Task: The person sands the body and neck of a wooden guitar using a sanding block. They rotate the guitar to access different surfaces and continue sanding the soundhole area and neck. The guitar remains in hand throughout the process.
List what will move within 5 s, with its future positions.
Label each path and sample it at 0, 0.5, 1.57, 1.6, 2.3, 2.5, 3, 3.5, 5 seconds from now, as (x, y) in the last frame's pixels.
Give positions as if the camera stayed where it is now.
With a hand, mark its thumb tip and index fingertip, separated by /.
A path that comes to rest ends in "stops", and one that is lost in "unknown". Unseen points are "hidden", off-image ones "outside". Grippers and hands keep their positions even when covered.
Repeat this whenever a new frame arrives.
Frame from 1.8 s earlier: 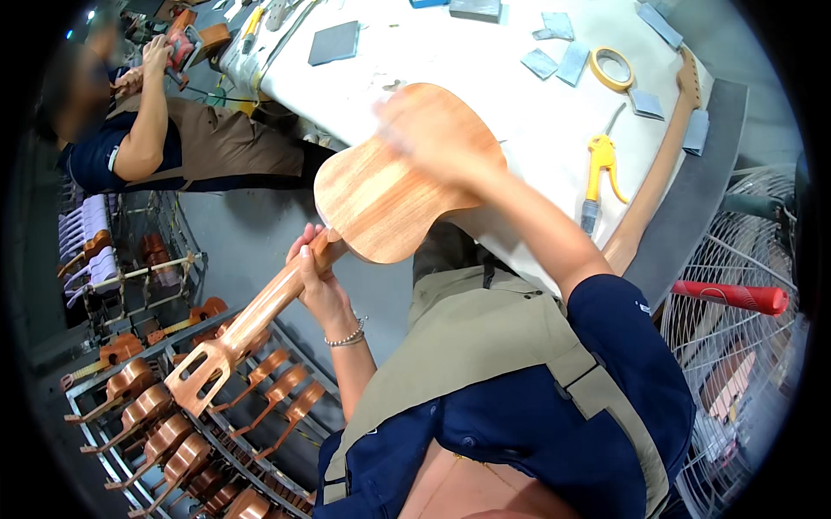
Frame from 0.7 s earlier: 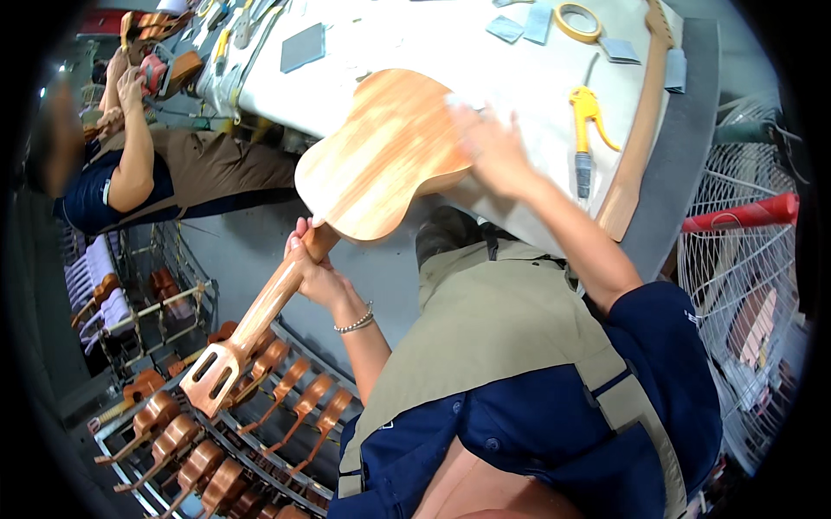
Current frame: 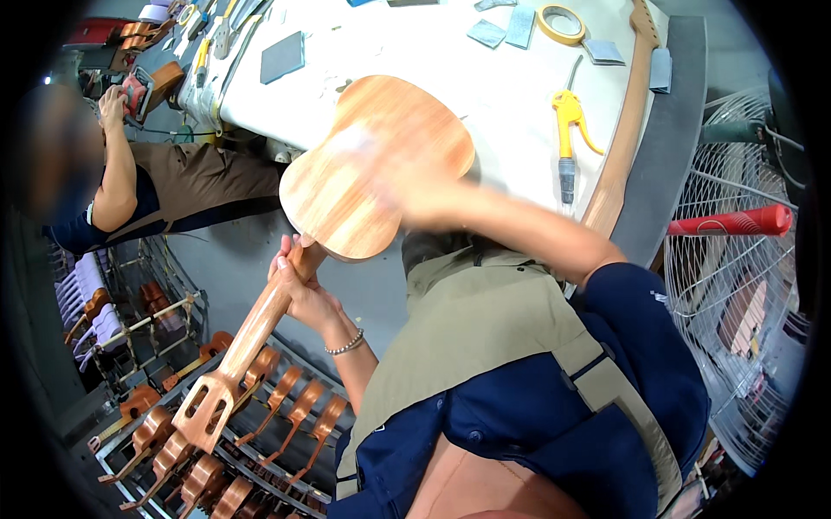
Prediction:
natural wood ukulele with slotted headstock: (351, 189) (357, 186) (262, 50) (263, 45) (324, 121) (318, 125) (319, 126) (321, 122) (345, 103)
light blue sandpaper piece: (353, 145) (276, 193) (550, 158) (553, 163) (495, 102) (402, 99) (393, 95) (478, 93) (531, 41)
left hand: (279, 260)/(279, 251) (278, 255)/(274, 243) (220, 8)/outside outside (381, 104)/(385, 63) (367, 125)/(351, 77) (362, 124)/(350, 82) (353, 117)/(349, 80) (352, 119)/(342, 76)
right hand: (369, 216)/(347, 159) (317, 195)/(284, 162) (564, 163)/(560, 142) (568, 172)/(565, 150) (484, 135)/(496, 99) (408, 142)/(402, 101) (393, 141)/(386, 91) (472, 112)/(477, 77) (522, 76)/(526, 42)

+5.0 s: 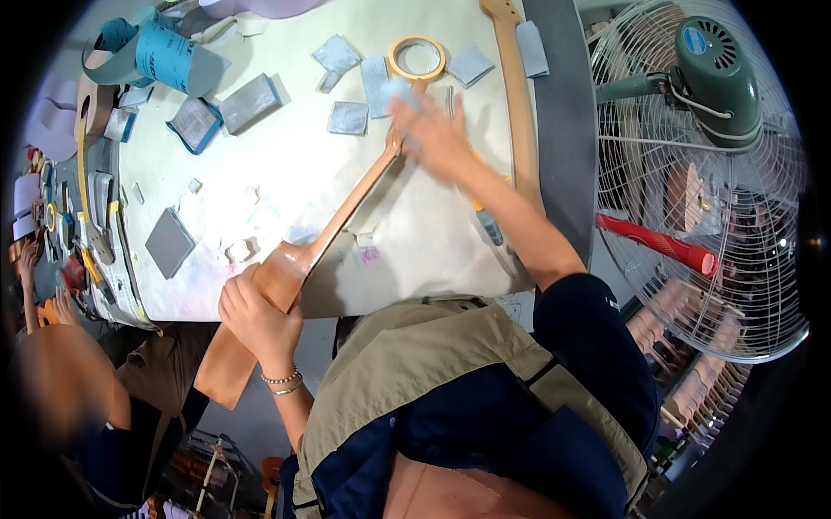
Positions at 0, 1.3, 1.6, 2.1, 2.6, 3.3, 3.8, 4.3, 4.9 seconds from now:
natural wood ukulele with slotted headstock: (275, 288) (280, 301) (280, 301) (281, 301) (270, 297) (275, 299) (271, 285) (301, 304) (300, 303)
light blue sandpaper piece: (397, 101) (434, 99) (330, 219) (331, 226) (308, 235) (377, 133) (363, 144) (336, 198) (410, 112)
left hand: (289, 292)/(256, 267) (316, 303)/(274, 278) (292, 289)/(254, 249) (280, 280)/(261, 255) (295, 279)/(254, 247) (306, 289)/(260, 257) (287, 274)/(248, 235) (323, 299)/(282, 275) (321, 306)/(283, 275)
right hand: (405, 144)/(394, 107) (433, 143)/(427, 107) (340, 252)/(317, 221) (349, 259)/(326, 229) (334, 266)/(304, 247) (374, 162)/(365, 128) (355, 186)/(346, 154) (342, 229)/(320, 205) (402, 160)/(398, 129)

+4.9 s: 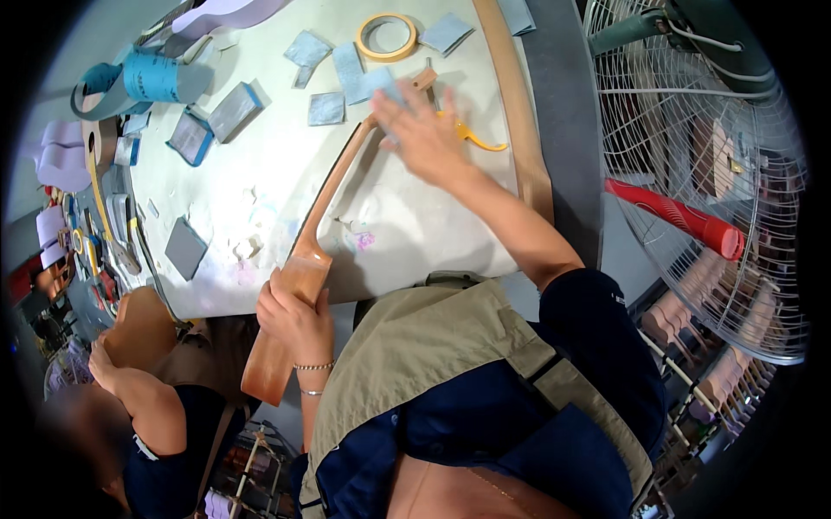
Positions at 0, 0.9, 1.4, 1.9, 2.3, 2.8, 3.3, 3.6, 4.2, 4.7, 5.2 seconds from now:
natural wood ukulele with slotted headstock: (296, 292) (293, 297) (290, 327) (289, 341) (263, 315) (267, 304) (266, 304) (267, 303) (266, 303) (271, 309) (346, 349)
light blue sandpaper piece: (384, 91) (597, 119) (622, 451) (435, 507) (487, 154) (364, 149) (377, 115) (389, 132) (377, 117) (359, 124) (424, 145)
yellow air blow gun: (465, 134) (465, 134) (465, 134) (465, 134) (465, 134) (465, 134) (465, 134) (465, 134) (465, 134) (465, 134) (474, 88)
left hand: (320, 293)/(276, 268) (305, 230)/(304, 219) (287, 266)/(289, 259) (280, 282)/(282, 276) (303, 222)/(302, 218) (322, 219)/(317, 208) (323, 218)/(320, 212) (326, 220)/(319, 209) (325, 221)/(319, 212) (346, 204)/(320, 208) (373, 270)/(343, 270)
right hand: (385, 140)/(375, 110) (454, 133)/(420, 88) (444, 166)/(430, 116) (377, 224)/(335, 187) (477, 125)/(467, 92) (368, 186)/(356, 148) (376, 158)/(369, 116) (390, 164)/(396, 120) (378, 151)/(373, 113) (370, 110)/(391, 68) (471, 91)/(485, 89)

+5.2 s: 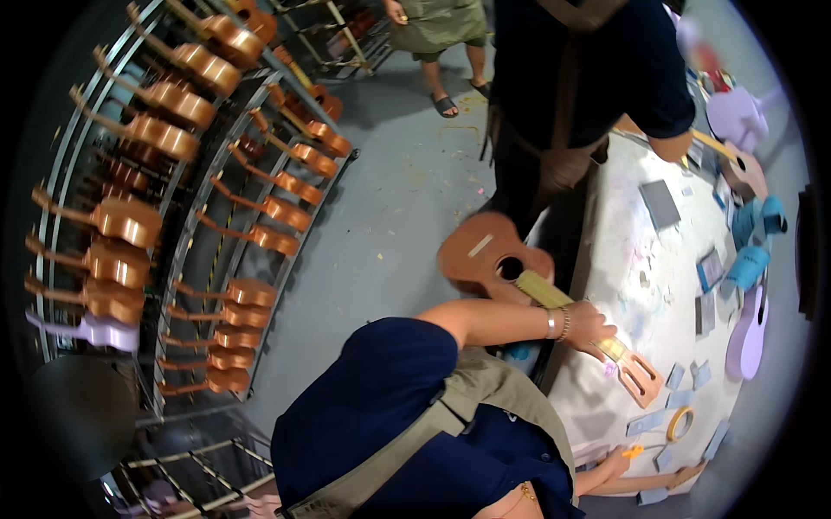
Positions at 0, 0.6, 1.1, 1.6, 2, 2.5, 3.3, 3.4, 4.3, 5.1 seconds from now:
natural wood ukulele with slotted headstock: (522, 276) (367, 302) (336, 289) (346, 287) (329, 290) (291, 289) (263, 281) (263, 290) (241, 324) (342, 294)
yellow air blow gun: (628, 453) (538, 312) (354, 296) (358, 304) (329, 312) (387, 301) (408, 304) (389, 325) (398, 296) (514, 302)
left hand: (597, 358)/(601, 330) (420, 277)/(406, 265) (326, 260)/(323, 259) (326, 251)/(328, 249) (302, 260)/(307, 262) (211, 285)/(225, 289) (179, 294)/(173, 291) (170, 302)/(168, 297) (175, 344)/(176, 332) (224, 269)/(238, 264)
right hand: (620, 448)/(614, 457) (551, 309)/(556, 287) (373, 312)/(385, 293) (375, 313)/(381, 296) (341, 324)/(359, 312) (388, 311)/(403, 316) (406, 320)/(424, 317) (396, 337)/(410, 343) (402, 310)/(416, 306) (504, 313)/(532, 290)

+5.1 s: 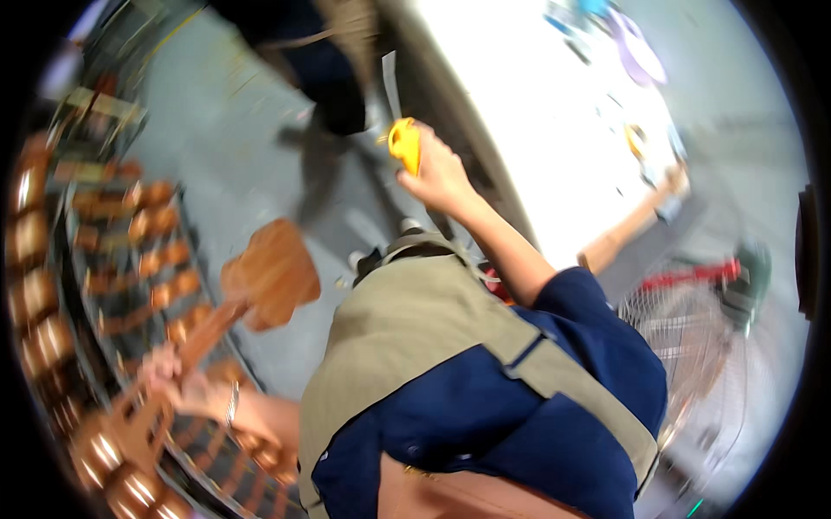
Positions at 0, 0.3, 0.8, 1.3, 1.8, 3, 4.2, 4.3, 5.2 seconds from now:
natural wood ukulele with slotted headstock: (253, 292) (275, 254) (273, 232) (273, 245) (280, 208) (166, 152) outside outside outside
yellow air blow gun: (405, 143) (602, 161) (598, 165) (598, 165) (598, 165) (598, 165) hidden hidden hidden
left hand: (151, 383)/(156, 366) (145, 421)/(151, 413) (142, 421)/(141, 407) (198, 352)/(179, 329) (218, 315)/(207, 294) (138, 135)/(132, 128) (129, 0)/outside outside outside
right hand: (405, 167)/(413, 126) (587, 151)/(606, 156) (385, 148)/(373, 139) (384, 134)/(362, 132) (355, 145)/(351, 98) (209, 176)/(202, 114) outside outside outside

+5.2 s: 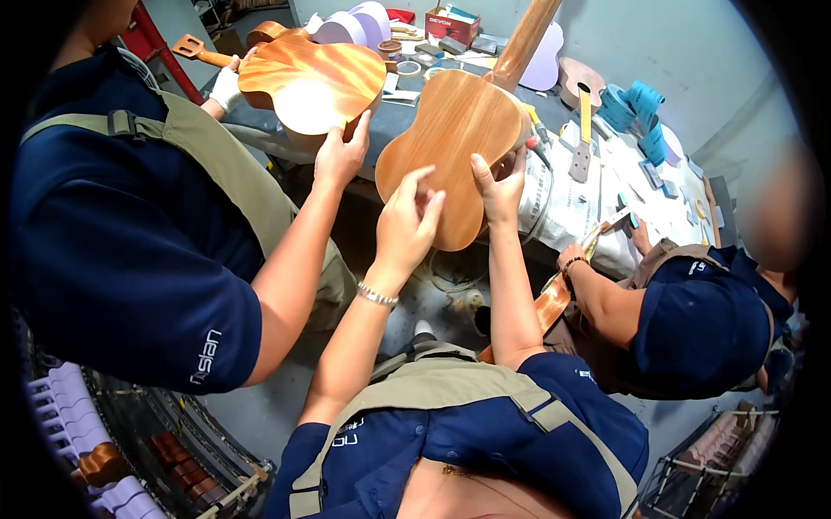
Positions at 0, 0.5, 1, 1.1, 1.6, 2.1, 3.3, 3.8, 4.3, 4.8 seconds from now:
natural wood ukulele with slotted headstock: (464, 136) (448, 127) (445, 128) (444, 132) (442, 136) (430, 137) (425, 120) (426, 119) (425, 97) (376, 25)
left hand: (440, 199)/(430, 175) (427, 172)/(424, 142) (420, 172)/(422, 141) (419, 173)/(419, 144) (371, 168)/(357, 153) (418, 174)/(417, 147) (420, 142)/(417, 106) (416, 158)/(412, 126) (446, 241)/(445, 215) (427, 277)/(424, 257)
right hand: (472, 159)/(506, 134) (447, 160)/(500, 137) (442, 160)/(497, 139) (442, 165)/(493, 143) (442, 167)/(493, 146) (433, 167)/(481, 144) (427, 152)/(480, 125) (428, 149)/(480, 122) (427, 118)/(477, 97) (422, 95)/(431, 80)

